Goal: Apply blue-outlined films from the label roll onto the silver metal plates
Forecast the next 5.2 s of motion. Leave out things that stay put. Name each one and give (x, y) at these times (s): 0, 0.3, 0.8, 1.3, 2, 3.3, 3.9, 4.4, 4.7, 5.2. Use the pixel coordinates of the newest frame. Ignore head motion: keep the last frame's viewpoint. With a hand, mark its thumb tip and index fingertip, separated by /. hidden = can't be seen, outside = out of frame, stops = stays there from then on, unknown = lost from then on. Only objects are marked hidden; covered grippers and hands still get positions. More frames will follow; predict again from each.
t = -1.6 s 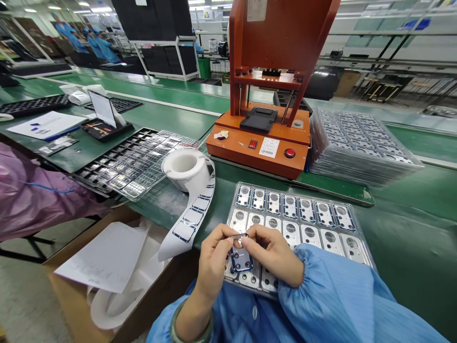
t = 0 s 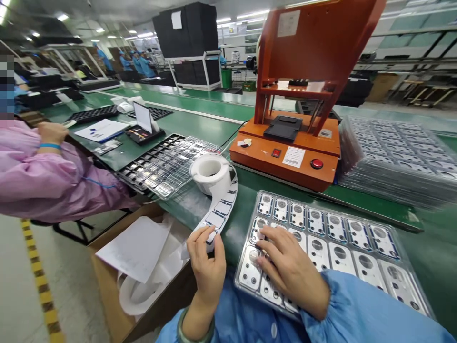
white label roll with trailing strip: (210, 175) (210, 176) (211, 176) (209, 177) (217, 171) (217, 168) (221, 165) stops
silver metal plate: hidden hidden hidden hidden hidden hidden (266, 228) (298, 245) (322, 297) (322, 299)
left hand: (217, 237)/(214, 228) (203, 238)/(181, 236) (203, 237)/(191, 233) (187, 243)/(187, 240) (154, 258)/(157, 257) (135, 250)/(125, 240) (262, 231)/(263, 219) (281, 250)/(274, 226) (278, 250)/(273, 232) (252, 260)/(254, 248)
right hand: (260, 256)/(257, 248) (258, 260)/(252, 254) (262, 258)/(253, 256) (284, 273)/(269, 246) (198, 184)/(209, 174) (205, 169)/(207, 177) (226, 195)/(220, 197) (304, 234)/(297, 230) (324, 283)/(321, 278) (385, 268)/(375, 265)

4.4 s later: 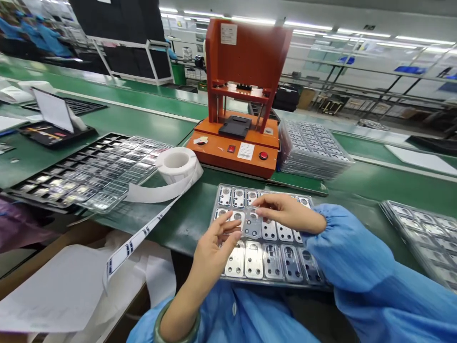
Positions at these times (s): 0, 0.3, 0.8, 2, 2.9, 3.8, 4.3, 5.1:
white label roll with trailing strip: (176, 166) (176, 166) (176, 166) (185, 169) (184, 169) (184, 169) (177, 171) (179, 172)
silver metal plate: (252, 225) (274, 261) stops
blue-outlined film: hidden hidden hidden hidden (28, 311) (28, 311) (28, 311) (19, 320)
left hand: (238, 231)/(232, 214) (236, 233)/(232, 220) (214, 249)/(216, 238) (126, 295)/(73, 316) (85, 300)/(80, 291) (111, 286)/(104, 288) (104, 288)/(95, 294) (83, 310)/(78, 313)
right hand: (255, 213)/(250, 212) (274, 249)/(272, 247) (305, 223)/(301, 223) (213, 248)/(211, 253) (231, 254)/(229, 254) (233, 262)/(224, 259) (137, 279)/(129, 283) (116, 283)/(112, 264)

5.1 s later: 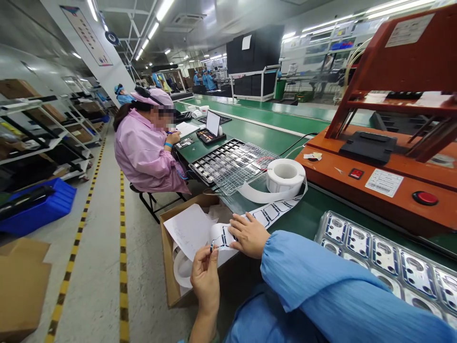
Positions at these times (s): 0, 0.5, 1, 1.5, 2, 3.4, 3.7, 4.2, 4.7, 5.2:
white label roll with trailing strip: (285, 178) (285, 178) (285, 176) (286, 177) (286, 177) (294, 173) stops
blue-outlined film: (218, 242) (225, 242) (226, 240) (238, 249) (255, 235) (444, 278) (425, 276) (409, 268) stops
left hand: (216, 251)/(211, 250) (220, 245)/(214, 243) (221, 242)/(215, 240) (233, 257)/(229, 256) (240, 240)/(239, 236) (351, 262)/(346, 268) (350, 263)/(346, 270) (346, 266)/(343, 273) stops
right hand: (228, 245)/(227, 229) (231, 242)/(229, 232) (234, 241)/(232, 232) (237, 237)/(234, 233) (263, 226)/(255, 221) (382, 279)/(386, 291) (372, 280)/(374, 292) (368, 282)/(374, 296) unknown

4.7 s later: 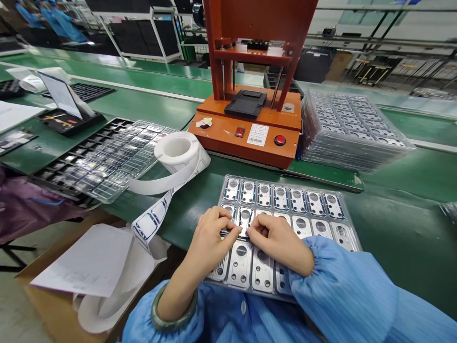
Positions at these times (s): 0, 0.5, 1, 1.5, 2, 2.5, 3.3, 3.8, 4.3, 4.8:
left hand: (237, 226)/(235, 233) (237, 226)/(235, 234) (236, 228)/(236, 231) (237, 228)/(236, 231) (236, 230)/(236, 231) (236, 230)/(236, 232) (236, 228)/(233, 232) (231, 232)/(236, 224) (228, 231)/(232, 213) (236, 228)/(237, 223)

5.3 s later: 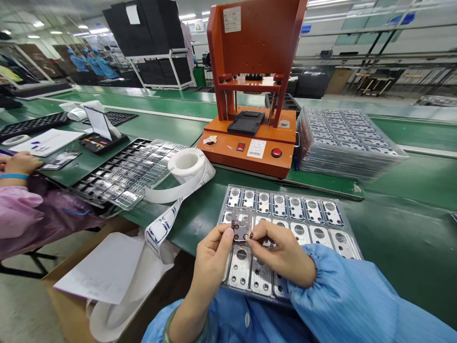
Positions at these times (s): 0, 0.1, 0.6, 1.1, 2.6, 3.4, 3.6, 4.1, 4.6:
silver metal plate: (242, 226) (242, 226) (240, 232) (237, 237) (237, 248) (242, 258) (248, 265) (250, 263) (245, 264)
blue-outlined film: (242, 226) (242, 226) (240, 232) (237, 237) (237, 248) (242, 258) (249, 265) (250, 263) (245, 264)
left hand: (231, 230)/(236, 228) (232, 231)/(237, 228) (231, 235)/(234, 241) (227, 236)/(231, 238) (226, 237)/(231, 241) (230, 240)/(235, 257) (238, 246)/(241, 266) (239, 246)/(245, 261) (237, 244)/(240, 260)
right hand: (250, 239)/(254, 248) (250, 240)/(254, 249) (249, 246)/(255, 254) (247, 248)/(252, 257) (249, 265)/(244, 271) (244, 249)/(253, 256) (249, 240)/(256, 253) (248, 241)/(255, 255) (247, 251)/(255, 262)

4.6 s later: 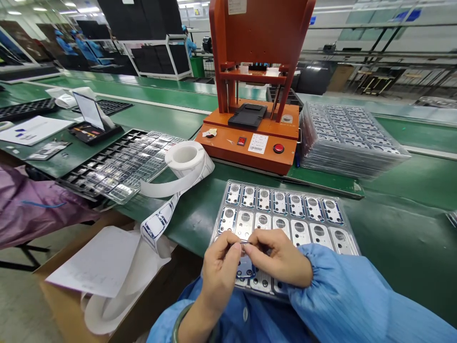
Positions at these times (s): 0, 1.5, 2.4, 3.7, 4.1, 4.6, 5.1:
silver metal plate: (245, 261) (243, 223) stops
blue-outlined film: (245, 261) (243, 223) stops
blue-outlined film: hidden hidden (133, 246) (127, 258) (74, 281) (127, 257) (220, 234)
left hand: (238, 241)/(240, 257) (193, 225)/(189, 216) unknown
right hand: (248, 249)/(256, 260) (248, 229)/(258, 243) (241, 242)/(236, 235) (180, 263)/(174, 252) (136, 260)/(136, 240) (171, 253)/(169, 239) (234, 236)/(243, 240)

